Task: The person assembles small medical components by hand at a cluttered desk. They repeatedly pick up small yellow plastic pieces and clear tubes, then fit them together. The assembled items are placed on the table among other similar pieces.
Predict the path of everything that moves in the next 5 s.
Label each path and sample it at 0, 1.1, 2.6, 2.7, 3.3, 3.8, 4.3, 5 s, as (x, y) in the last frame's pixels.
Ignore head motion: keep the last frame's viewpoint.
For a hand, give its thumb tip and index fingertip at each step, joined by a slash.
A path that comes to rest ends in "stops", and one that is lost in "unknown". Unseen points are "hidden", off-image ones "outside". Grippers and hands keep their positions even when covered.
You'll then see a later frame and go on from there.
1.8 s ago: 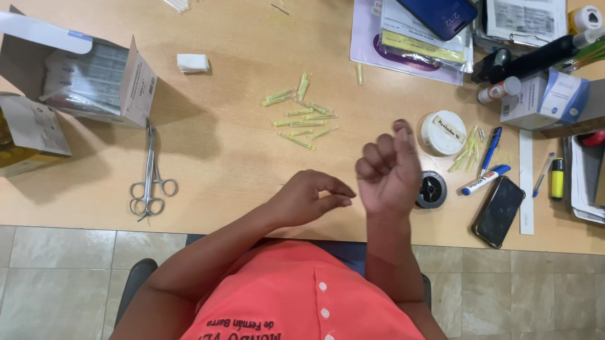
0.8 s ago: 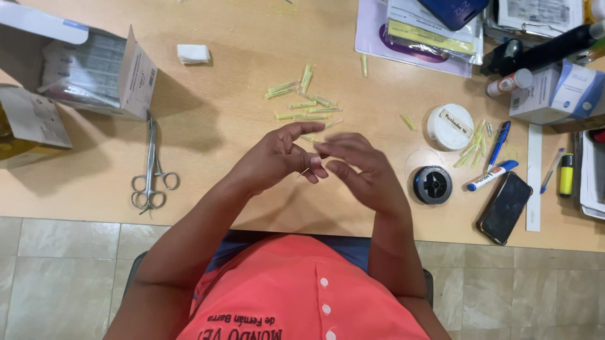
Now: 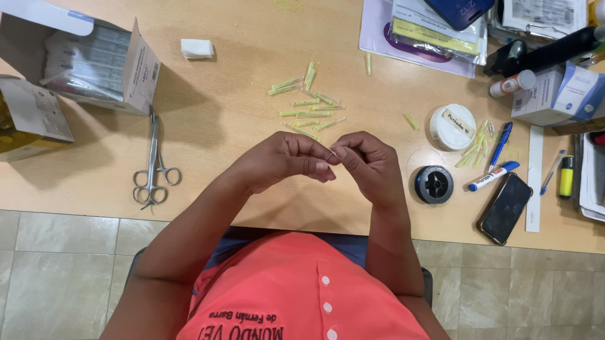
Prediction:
yellow suture thread: (333, 153) (317, 133) (342, 169) (336, 161) (326, 140) (341, 166) (344, 152) (333, 156)
left hand: (326, 169)/(337, 160) (316, 138)/(329, 118) (335, 183)/(350, 166) (331, 166)/(345, 148) (324, 150)/(337, 130) (332, 177)/(344, 173) (330, 160)/(343, 152) (327, 162)/(338, 155)
right hand: (338, 149)/(335, 146) (327, 160)/(325, 160) (354, 150)/(353, 149) (342, 154)/(344, 151) (333, 152)/(338, 156) (354, 140)/(354, 142) (350, 157)/(349, 158) (351, 159)/(338, 133)

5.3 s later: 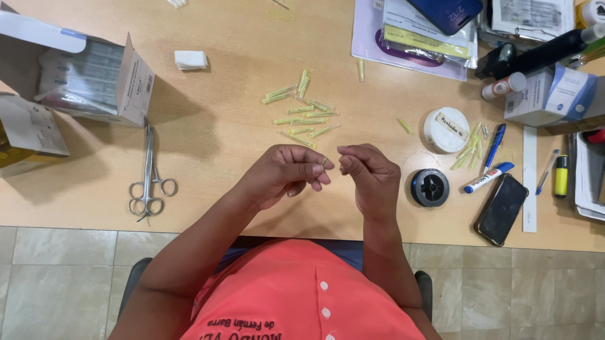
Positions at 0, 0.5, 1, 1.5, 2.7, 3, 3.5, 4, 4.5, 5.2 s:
yellow suture thread: (324, 161) (331, 163) (330, 174) (326, 186) (328, 187) (334, 177) (337, 177) (330, 169) (348, 173) (322, 171)
left hand: (321, 169)/(328, 164) (327, 169)/(333, 154) (320, 178)/(326, 174) (324, 187)/(328, 185) (326, 190)/(331, 166) (328, 179)/(330, 168) (328, 175)/(329, 172) (329, 175)/(331, 164) (341, 176)/(343, 167) (319, 168)/(321, 155)
right hand: (344, 158)/(343, 149) (334, 165)/(331, 169) (336, 180)/(335, 182) (342, 178)/(340, 161) (332, 191)/(337, 168) (339, 181)/(348, 164) (321, 189)/(334, 148) (336, 172)/(336, 170) (358, 171)/(357, 171) (321, 170)/(320, 162)

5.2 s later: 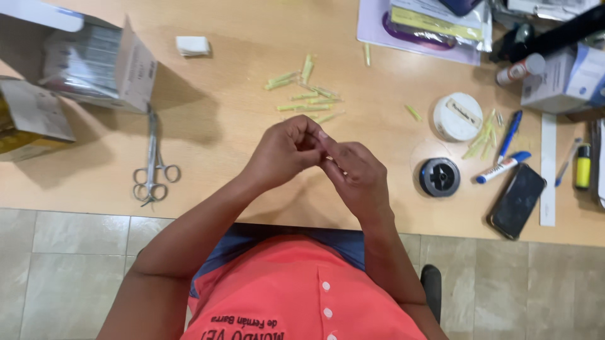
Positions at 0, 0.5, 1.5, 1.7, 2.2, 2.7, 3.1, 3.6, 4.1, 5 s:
yellow suture thread: (325, 155) (307, 154) (321, 108) (321, 108) (329, 106) (329, 104) (332, 105) (345, 110) (344, 110) (337, 124)
clear plastic needle cap: hidden hidden hidden hidden hidden hidden hidden (324, 98) (324, 103) (332, 122)
left hand: (321, 153)/(324, 140) (305, 156)/(306, 142) outside outside (215, 1)/outside (213, 12)/(217, 23) (215, 9)/outside (311, 89)/(315, 85) (310, 93)/(314, 90) (324, 120)/(329, 117)
right hand: (324, 154)/(322, 146) (309, 156)/(309, 154) (329, 109)/(328, 108) (331, 110)/(328, 109) (339, 108)/(337, 108) (339, 106)/(337, 104) (342, 107)/(340, 106) (353, 111)/(353, 113) (352, 111)/(352, 113) (338, 129)/(344, 114)

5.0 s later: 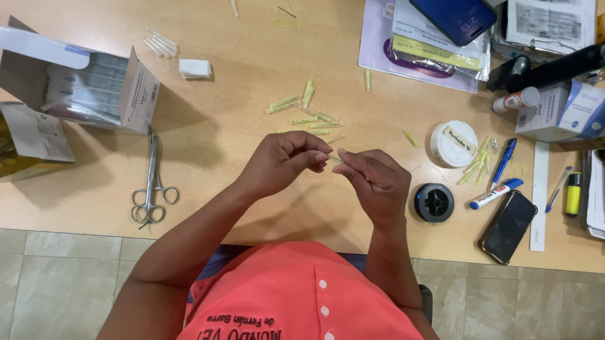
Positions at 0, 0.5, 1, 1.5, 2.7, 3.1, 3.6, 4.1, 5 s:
yellow suture thread: (335, 159) (337, 152) (337, 156) (340, 149) (350, 155) (356, 141) (469, 158) (464, 156) (417, 135)
clear plastic needle cap: (330, 157) (333, 151) (335, 155) (338, 149) (348, 154) (355, 142) (464, 154) (460, 152) (415, 133)
yellow suture thread: (286, 21) (286, 21) (286, 21) (286, 21) (286, 21) (286, 21) outside outside (359, 103)
thin metal needle: (286, 11) (286, 11) (286, 11) (286, 11) (286, 11) (286, 11) outside outside (353, 101)
left hand: (322, 155)/(327, 151) (320, 149)/(322, 143) (323, 156)/(326, 149) (330, 149)/(332, 141) (339, 153)/(340, 146) (350, 142)/(352, 136) (284, 17)/(286, 21) outside (340, 102)/(346, 108)
right hand: (336, 164)/(343, 151) (345, 164)/(360, 143) (342, 163)/(350, 158) (351, 155)/(354, 146) (357, 158)/(366, 154) (359, 144)/(362, 141) (481, 166)/(483, 161) (473, 164)/(476, 160) (410, 148)/(414, 138)

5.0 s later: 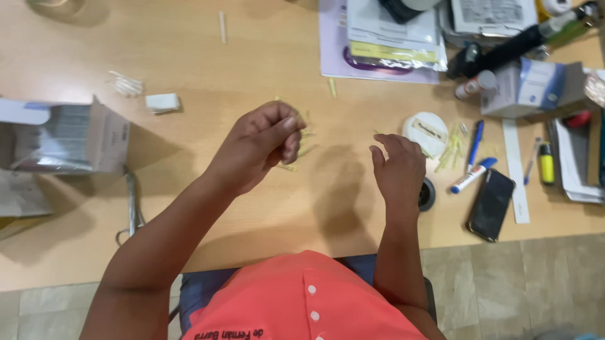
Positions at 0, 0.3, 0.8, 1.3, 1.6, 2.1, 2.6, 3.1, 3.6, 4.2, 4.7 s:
yellow suture thread: (304, 118) (305, 140) (290, 150) (299, 159) (284, 165) (211, 141) (243, 151) (273, 161) (277, 158) (285, 178) (285, 167)
thin metal needle: (304, 115) (306, 140) (294, 148) hidden hidden hidden (275, 115) stops
left hand: (292, 119)/(299, 123) (294, 139)/(300, 141) (282, 148)/(290, 151) (292, 160)/(292, 165) (277, 176)/(275, 174) (215, 135)/(217, 145) (232, 133)/(235, 111) (276, 164)/(278, 155) (272, 158)/(281, 153) (287, 186)/(298, 167) (285, 182)/(294, 164)
right hand: (375, 148)/(377, 137) (411, 152)/(419, 139) (445, 148)/(449, 145) (315, 152)/(299, 157) (305, 141)/(294, 137) (483, 136)/(474, 130) (342, 135)/(326, 125) (282, 164)/(282, 159) (286, 154)/(286, 150) (297, 143)/(297, 139) (292, 157)/(294, 156)

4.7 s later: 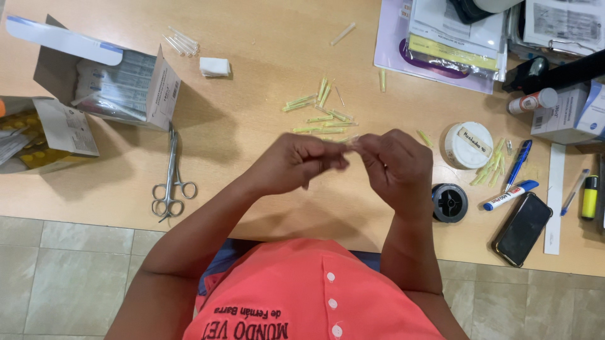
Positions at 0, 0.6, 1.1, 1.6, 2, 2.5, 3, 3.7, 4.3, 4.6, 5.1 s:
yellow suture thread: (346, 148) (347, 162) (345, 148) (332, 140) (328, 137) (340, 165) (352, 160) (352, 153) (338, 141) stops
left hand: (335, 165)/(348, 149) (340, 175)/(353, 161) (334, 156)/(341, 154) (330, 145)/(340, 133) (329, 146)/(340, 125) (334, 178)/(350, 156) (339, 176)/(354, 161) (346, 169)/(356, 157) (336, 161)/(345, 140) (334, 164)/(346, 150) (326, 145)/(334, 133)
right hand: (353, 140)/(355, 140) (366, 138)/(365, 141) (358, 150)/(356, 154) (342, 159)/(343, 165) (332, 159)/(341, 163) (341, 150)/(352, 144) (351, 146)/(355, 148) (350, 157)/(344, 162) (356, 150)/(352, 142) (343, 158)/(342, 150) (342, 146)/(344, 148)

